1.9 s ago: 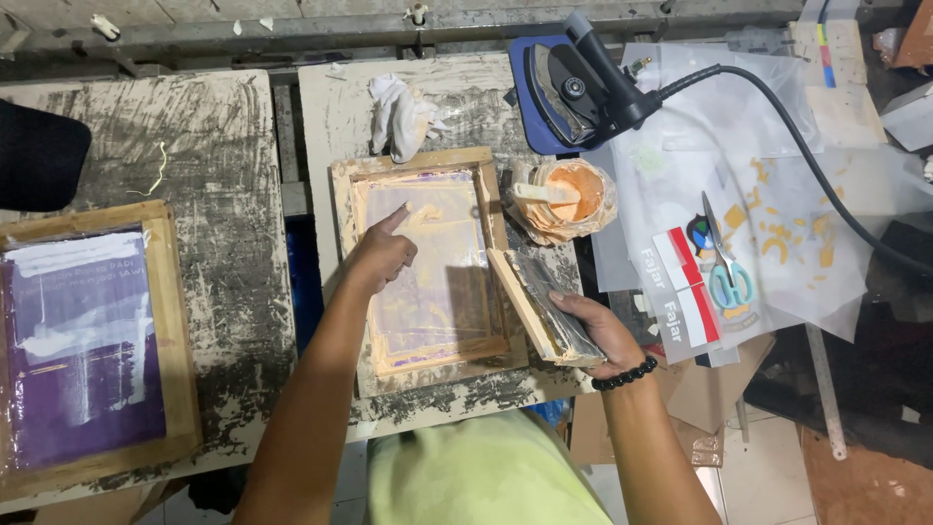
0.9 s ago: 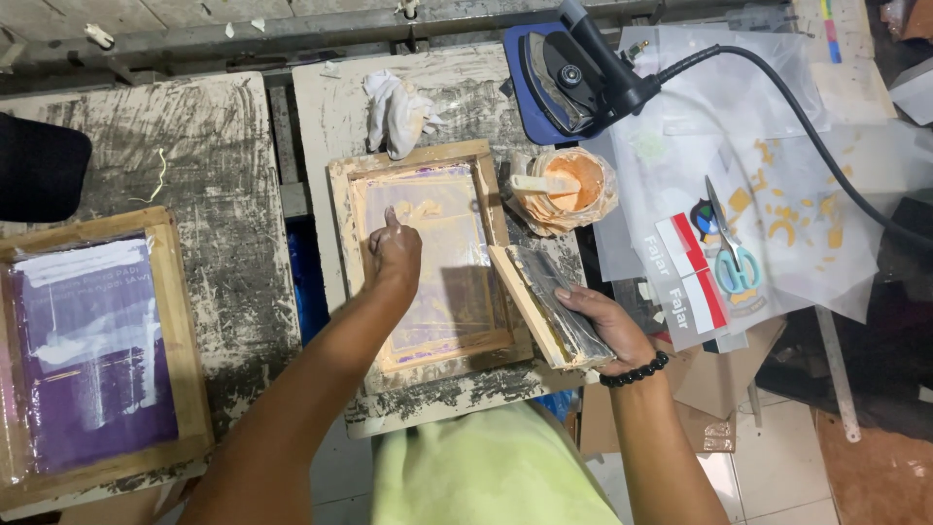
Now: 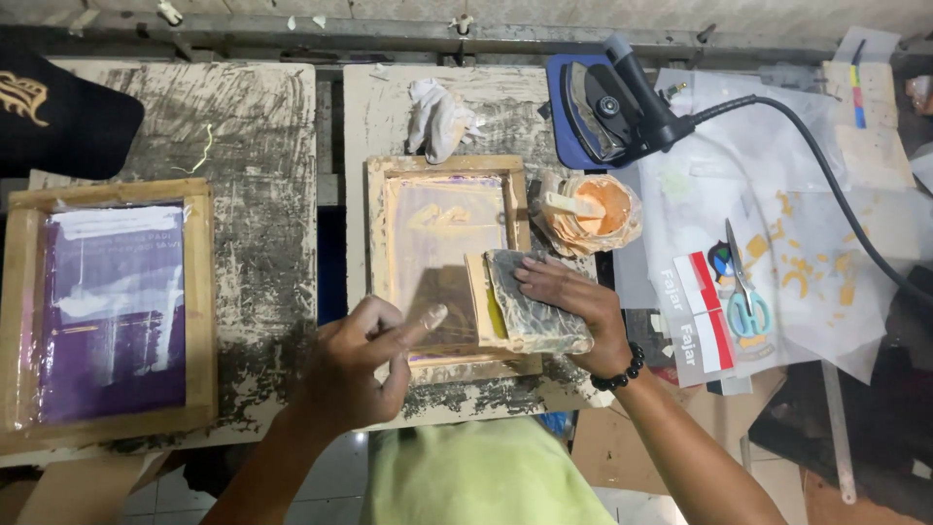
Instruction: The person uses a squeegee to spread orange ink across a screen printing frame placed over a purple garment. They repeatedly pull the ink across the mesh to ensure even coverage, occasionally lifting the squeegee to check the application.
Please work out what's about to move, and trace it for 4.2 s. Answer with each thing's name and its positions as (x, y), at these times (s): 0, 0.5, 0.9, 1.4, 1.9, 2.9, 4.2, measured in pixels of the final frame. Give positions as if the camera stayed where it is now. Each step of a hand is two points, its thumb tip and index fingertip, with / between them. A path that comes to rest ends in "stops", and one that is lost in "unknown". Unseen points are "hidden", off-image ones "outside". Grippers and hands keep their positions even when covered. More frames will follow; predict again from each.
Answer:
tape-wrapped squeegee: (526, 302) (530, 302) (529, 305) (530, 316) (531, 328) (577, 313) (602, 323)
left hand: (393, 346)/(436, 311) (404, 380)/(474, 348) (406, 376)/(479, 343) (408, 373)/(479, 344) (403, 349)/(474, 327) (427, 309)/(447, 264) (444, 292)/(447, 270)
right hand: (553, 362)/(522, 295) (542, 347)/(524, 296) (549, 355)/(524, 298) (559, 365)/(521, 306) (521, 353)/(517, 318) (565, 338)/(570, 304) (589, 330)/(598, 304)

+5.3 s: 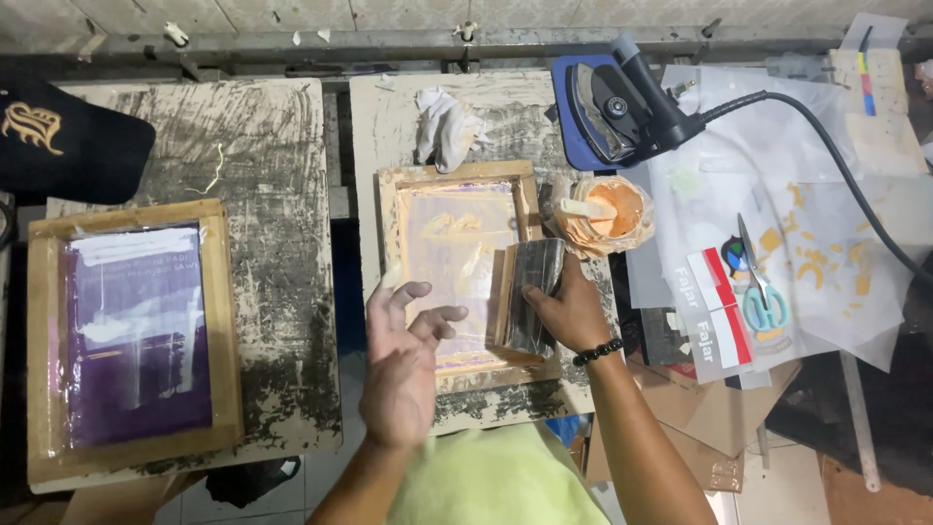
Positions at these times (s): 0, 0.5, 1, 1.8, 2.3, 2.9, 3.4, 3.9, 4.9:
tape-wrapped squeegee: (526, 298) (524, 283) (514, 252) (517, 247) (511, 233) (501, 228) (479, 234) (463, 246) (464, 208)
right hand: (518, 292)/(546, 276) (512, 276)/(544, 267) (500, 258)/(523, 239) (504, 258)/(525, 240) (502, 247)/(519, 228) (503, 229)/(513, 210) (490, 246)/(491, 226) (477, 251)/(469, 247) (477, 216)/(472, 213)

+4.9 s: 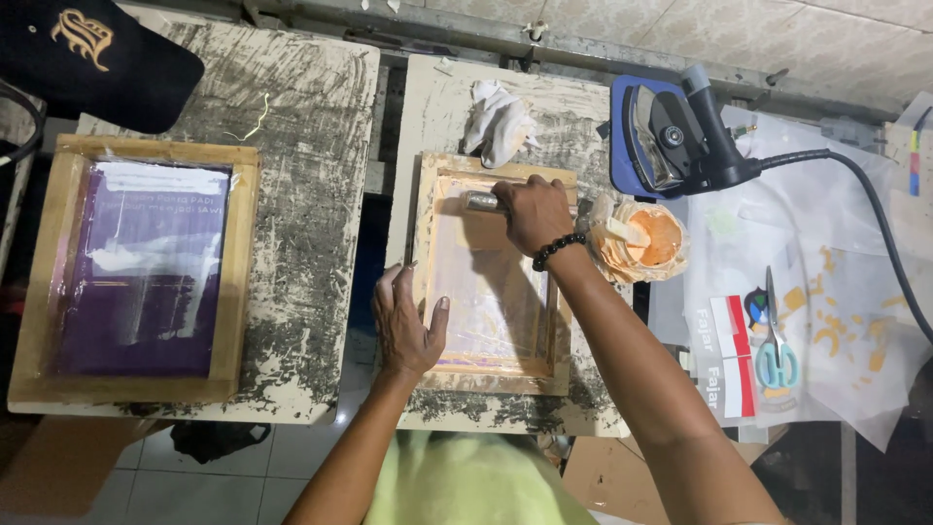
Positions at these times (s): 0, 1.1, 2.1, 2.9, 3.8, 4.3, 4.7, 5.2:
tape-wrapped squeegee: (500, 204) (502, 220) (498, 265) (498, 193) (495, 270) (520, 250) (505, 226) (499, 233)
right hand: (512, 215)/(507, 211) (513, 232)/(506, 225) (493, 270)/(483, 263) (504, 209)/(496, 202) (502, 285)/(497, 277) (524, 269)/(527, 243) (515, 242)/(510, 229) (511, 242)/(503, 240)

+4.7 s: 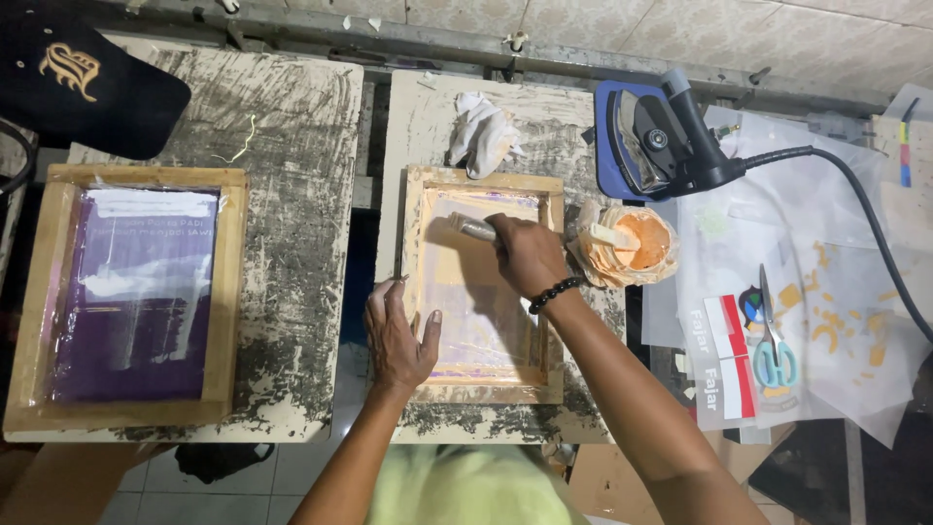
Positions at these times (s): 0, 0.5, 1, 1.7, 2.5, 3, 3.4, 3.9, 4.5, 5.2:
tape-wrapped squeegee: (491, 235) (485, 243) (473, 291) (483, 266) (473, 298) (480, 279) (480, 229) (483, 278) (487, 235) (474, 278)
left hand: (435, 310)/(408, 278) (435, 307)/(407, 276) (432, 309)/(406, 276) (423, 309)/(403, 278) (422, 310)/(403, 278) (419, 309)/(404, 280) stops
right hand: (501, 251)/(496, 238) (497, 251)/(490, 249) (484, 296)/(477, 296) (495, 277)/(486, 273) (490, 308)/(479, 302) (485, 282)/(469, 274) (493, 242)/(487, 243) (493, 287)/(487, 283) (501, 245)/(493, 244) (489, 284)/(486, 286)

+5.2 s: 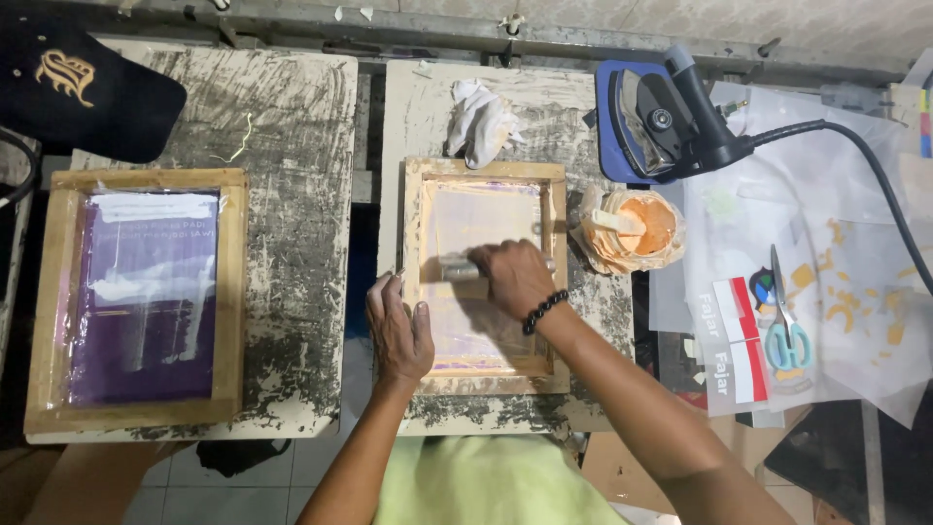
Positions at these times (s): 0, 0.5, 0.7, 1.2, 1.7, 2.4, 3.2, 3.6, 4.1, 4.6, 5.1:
tape-wrapped squeegee: (477, 268) (485, 240) (482, 273) (471, 208) (483, 249) (483, 213) (542, 276) (546, 298) (554, 316) (580, 324) (596, 339)
left hand: (416, 300)/(403, 269) (419, 300)/(403, 272) (418, 301)/(404, 271) (415, 297)/(403, 268) (420, 299)/(406, 268) (418, 299)/(403, 270) (460, 377)/(498, 338) (448, 391)/(512, 347) (442, 335)/(505, 294) (459, 328)/(488, 270) (470, 315)/(471, 265)
right hand: (493, 273)/(490, 276) (488, 247)/(474, 240) (493, 275)/(486, 276) (482, 218)/(479, 221) (489, 259)/(485, 258) (493, 225)/(491, 221) (544, 263)/(547, 249) (548, 286)/(548, 272) (556, 304)/(555, 293) (585, 310)/(582, 303) (604, 327)/(602, 317)

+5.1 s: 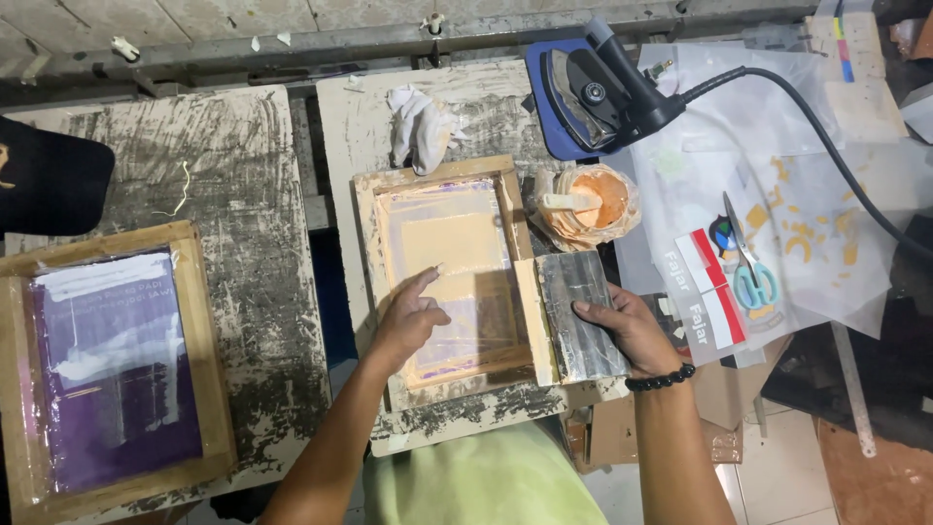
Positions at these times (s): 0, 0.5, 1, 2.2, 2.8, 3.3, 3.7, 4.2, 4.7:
tape-wrapped squeegee: (570, 318) (588, 332) (598, 341) (477, 248) (439, 194) (442, 203) (438, 206) (443, 210) (452, 259)
left hand: (446, 319)/(439, 270) (461, 249)/(466, 204) (455, 247)/(467, 205) (404, 304)/(395, 257) (415, 318)/(391, 282) (408, 317)/(384, 281) stops
right hand: (575, 305)/(572, 295) (587, 319)/(584, 306) (602, 326)/(596, 312) (491, 275)/(492, 253) (446, 197)/(433, 192) (452, 209)/(447, 208) (447, 207)/(445, 209) (449, 212)/(447, 215) (454, 261)/(448, 262)

